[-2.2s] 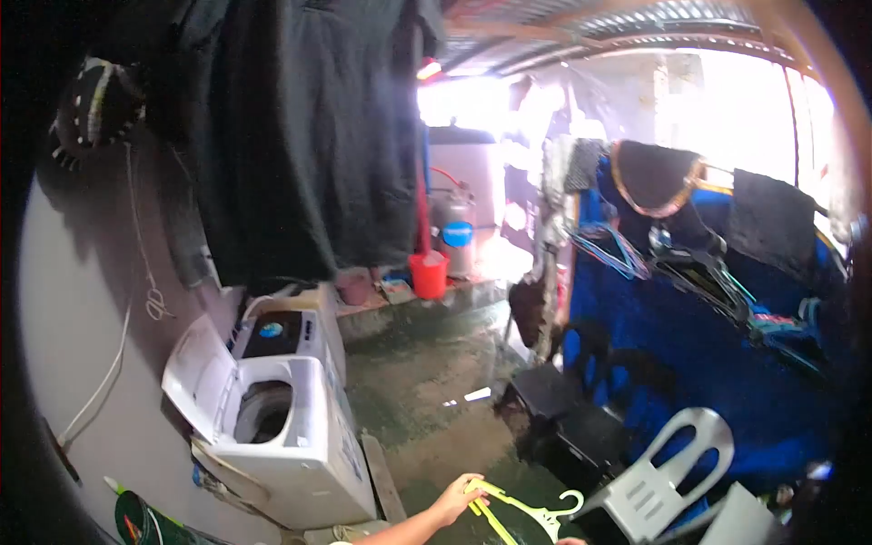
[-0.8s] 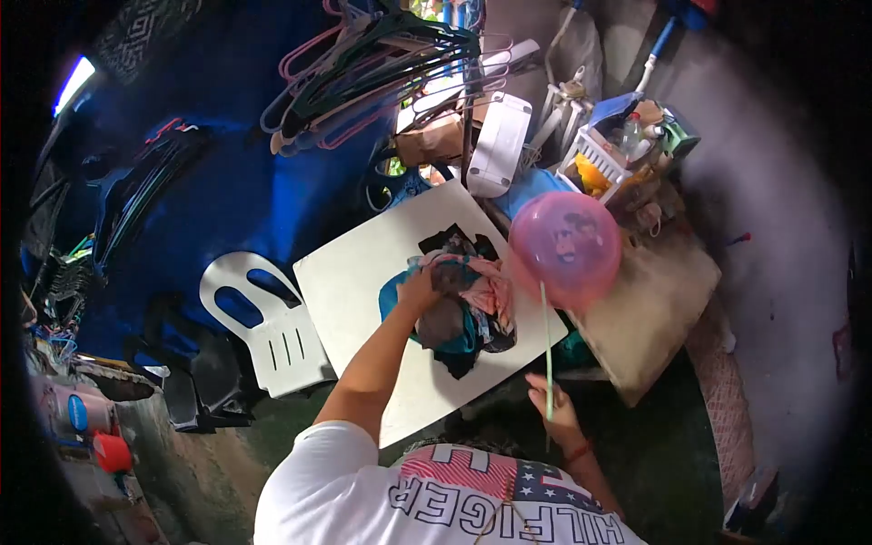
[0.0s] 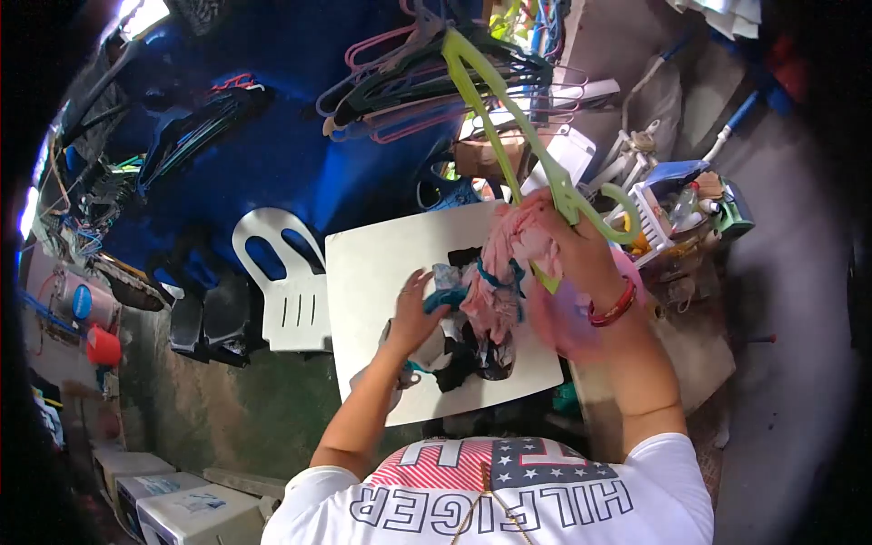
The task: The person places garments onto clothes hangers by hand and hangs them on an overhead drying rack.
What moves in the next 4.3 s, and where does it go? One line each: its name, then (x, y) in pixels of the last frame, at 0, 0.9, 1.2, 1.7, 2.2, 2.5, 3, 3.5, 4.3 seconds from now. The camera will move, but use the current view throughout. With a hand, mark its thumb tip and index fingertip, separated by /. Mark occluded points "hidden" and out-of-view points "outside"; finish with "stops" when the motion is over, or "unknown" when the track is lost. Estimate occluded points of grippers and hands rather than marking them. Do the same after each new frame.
lime green plastic hanger: (529, 157) (611, 144) (668, 164) (606, 228) (559, 163) (408, 217) (156, 531) outside (181, 499)
pink tie-dye T-shirt: (510, 266) (548, 257) (520, 261) (429, 304) (283, 384) (246, 502) outside outside outside
teal blue bra: (443, 302) (405, 356) stops
left hand: (444, 304)/(435, 275) (518, 319)/(522, 283) (424, 313)/(427, 297) (235, 274)/(253, 267) (83, 441)/(81, 420) unknown
right hand: (540, 212)/(526, 204) (611, 224)/(592, 213) (662, 204)/(641, 190) (628, 264)/(622, 252) (556, 230)/(545, 218) (398, 249)/(386, 235) outside outside (208, 509)/(203, 504)

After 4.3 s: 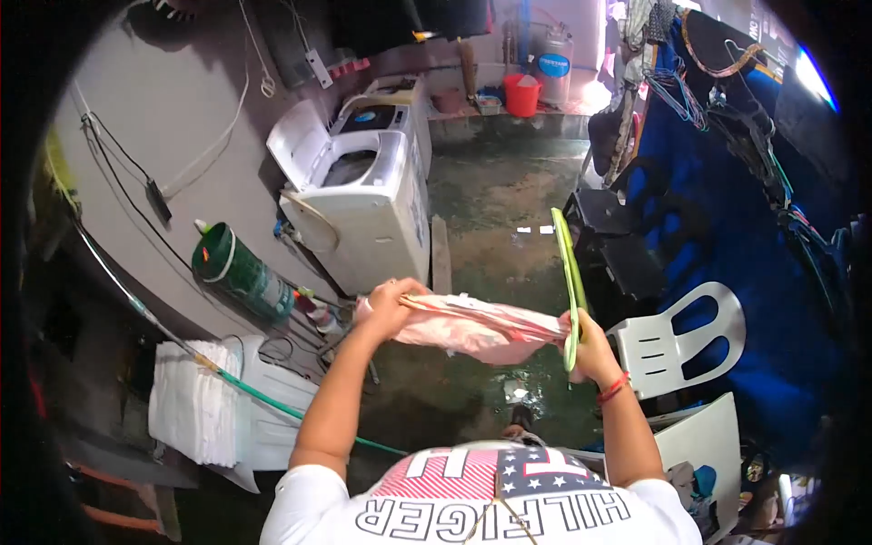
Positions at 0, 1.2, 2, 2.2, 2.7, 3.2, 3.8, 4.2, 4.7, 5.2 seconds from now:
lime green plastic hanger: (570, 286) (588, 183) (489, 146) (508, 156) (486, 138) (478, 61) (462, 75) (459, 64) (497, 54) (496, 46)
pink tie-dye T-shirt: (470, 327) (478, 256) (451, 191) (448, 196) (474, 170) (457, 118) (486, 117) (481, 113) (521, 100) (532, 94)
left hand: (411, 305)/(411, 297) (415, 207)/(413, 202) (397, 148)/(402, 155) (411, 141)/(416, 149) (460, 146)/(455, 142) (450, 62)/(441, 64) (426, 84)/(421, 78) (426, 79)/(421, 75) (454, 79)/(448, 70) (461, 79)/(447, 79)
right hand: (569, 335)/(573, 326) (593, 200)/(594, 205) (499, 151)/(491, 151) (527, 150)/(513, 158) (492, 135)/(482, 141) (476, 121)/(468, 116) (526, 79)/(509, 74) (533, 59)/(519, 45) (545, 58)/(538, 57) (559, 41)/(549, 38)

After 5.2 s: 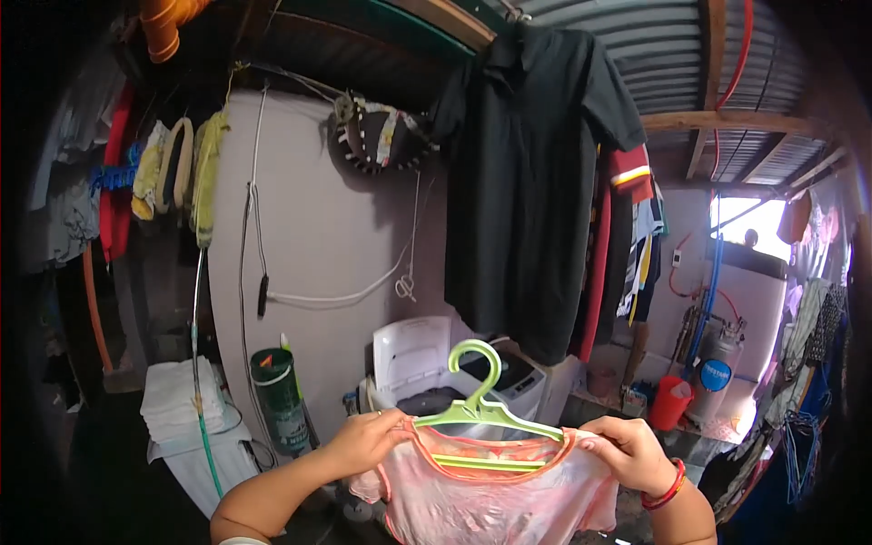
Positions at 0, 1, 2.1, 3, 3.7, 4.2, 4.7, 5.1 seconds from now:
lime green plastic hanger: (477, 420) (510, 11) hidden hidden hidden hidden hidden hidden
pink tie-dye T-shirt: (484, 501) (487, 165) (413, 294) hidden hidden hidden hidden hidden
left hand: (405, 437)/(400, 426) (335, 354)/(330, 329) outside outside unknown
right hand: (585, 444)/(582, 430) (571, 7)/(588, 14) (453, 378)/(443, 373) outside unknown

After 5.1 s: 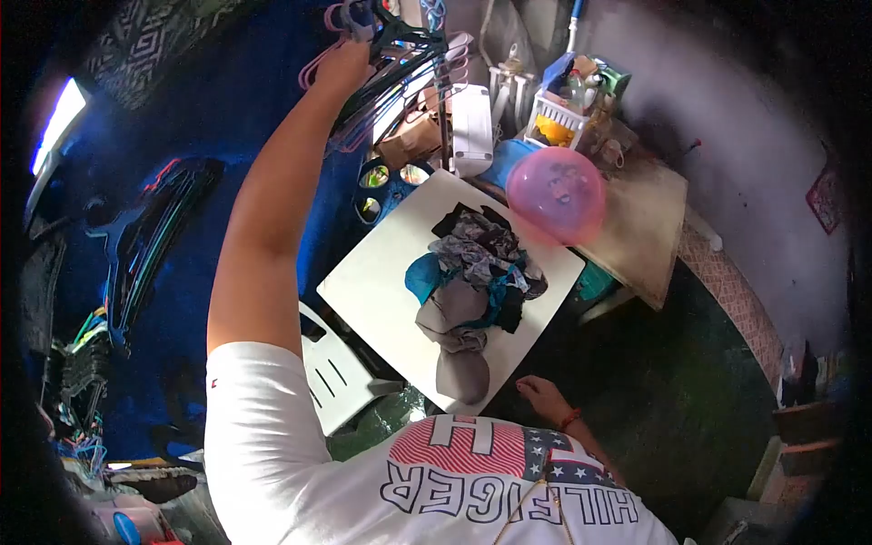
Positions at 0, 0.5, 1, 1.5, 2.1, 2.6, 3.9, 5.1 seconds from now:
teal plastic hanger: hidden (420, 185) (582, 347) (596, 344) (545, 266) (580, 246) (615, 315) (630, 355)
teal blue bra: (426, 277) (426, 277) (426, 277) (421, 210) (493, 255) (513, 264) (569, 319) (574, 371)
gray-beige bra: (458, 337) (458, 337) (462, 332) (438, 274) (458, 299) (473, 303) (459, 305) (459, 305)
left hand: (370, 62)/(363, 47) (441, 182)/(432, 163) (468, 331)/(454, 304) (382, 219)/(398, 195) (463, 237)/(469, 222) (404, 285)/(407, 280) (569, 313)/(561, 312) (622, 356)/(611, 362)
right hand: (522, 388)/(520, 385) (534, 373)/(530, 363) (578, 360)/(572, 356) (590, 366)/(584, 361) (521, 286)/(527, 269) (554, 243)/(557, 223) (601, 316)/(603, 302) (650, 362)/(637, 369)

